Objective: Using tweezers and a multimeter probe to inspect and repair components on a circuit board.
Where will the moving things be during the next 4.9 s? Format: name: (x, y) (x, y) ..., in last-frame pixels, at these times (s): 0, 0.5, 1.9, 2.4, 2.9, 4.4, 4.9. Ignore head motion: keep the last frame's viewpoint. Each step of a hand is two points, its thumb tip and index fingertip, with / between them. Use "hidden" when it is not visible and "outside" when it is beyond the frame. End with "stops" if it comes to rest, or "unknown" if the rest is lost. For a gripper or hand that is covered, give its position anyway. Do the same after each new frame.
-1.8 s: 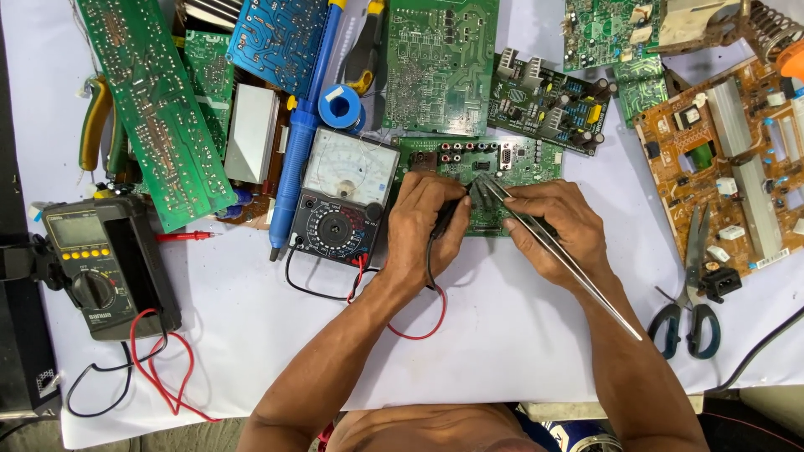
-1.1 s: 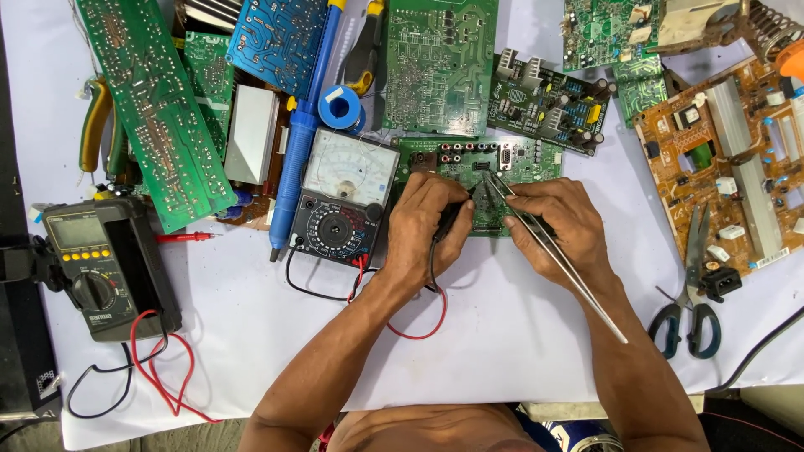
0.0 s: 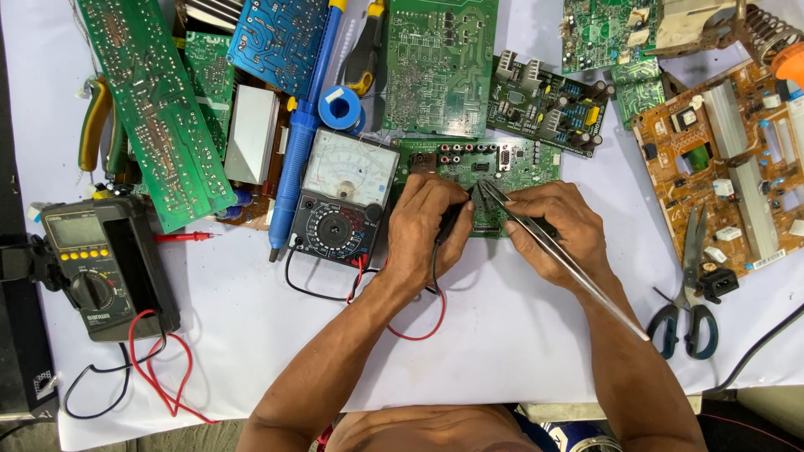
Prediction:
long metal tweezers: (564, 260) (564, 257) (554, 264) (553, 275) (551, 280) (600, 305) (570, 338)
black multimeter probe: (448, 220) (448, 219) (447, 219) (448, 220) (448, 222) (448, 228) (464, 251)
green circuit board with RCA jacks: (476, 187) (476, 187) (476, 187) (476, 187) (476, 187) (478, 186) (477, 213)
left hand: (471, 202)/(467, 202) (469, 201)/(467, 202) (469, 202)/(465, 201) (468, 206)/(464, 203) (467, 209)/(463, 205) (472, 222)/(471, 216) (487, 243)/(487, 235)
right hand: (507, 219)/(511, 213) (509, 212)/(514, 209) (505, 220)/(509, 216) (500, 228)/(500, 222) (492, 238)/(495, 233) (519, 263)/(525, 255) (530, 286)/(535, 274)

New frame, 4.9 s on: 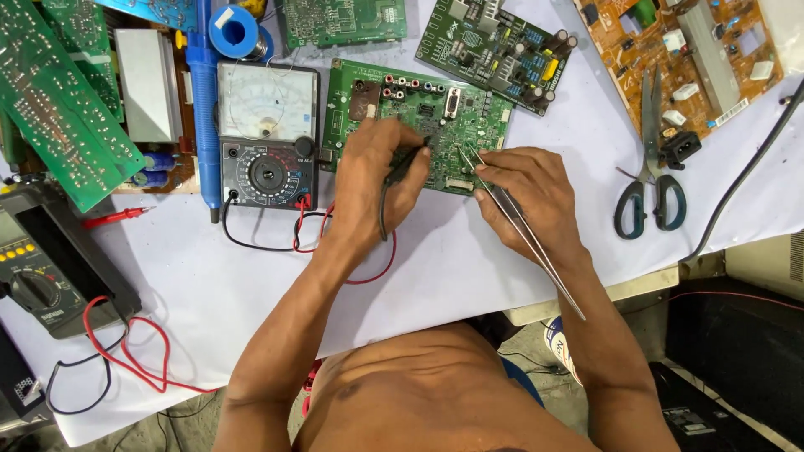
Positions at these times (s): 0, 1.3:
long metal tweezers: (521, 230) (505, 120)
black multimeter probe: (401, 166) (383, 206)
dark green circuit board with heat sinks and capacitors: (495, 49) (526, 16)
left hand: (424, 152)/(421, 143) (399, 180)/(395, 177)
right hand: (475, 187)/(477, 173) (478, 91)/(489, 65)

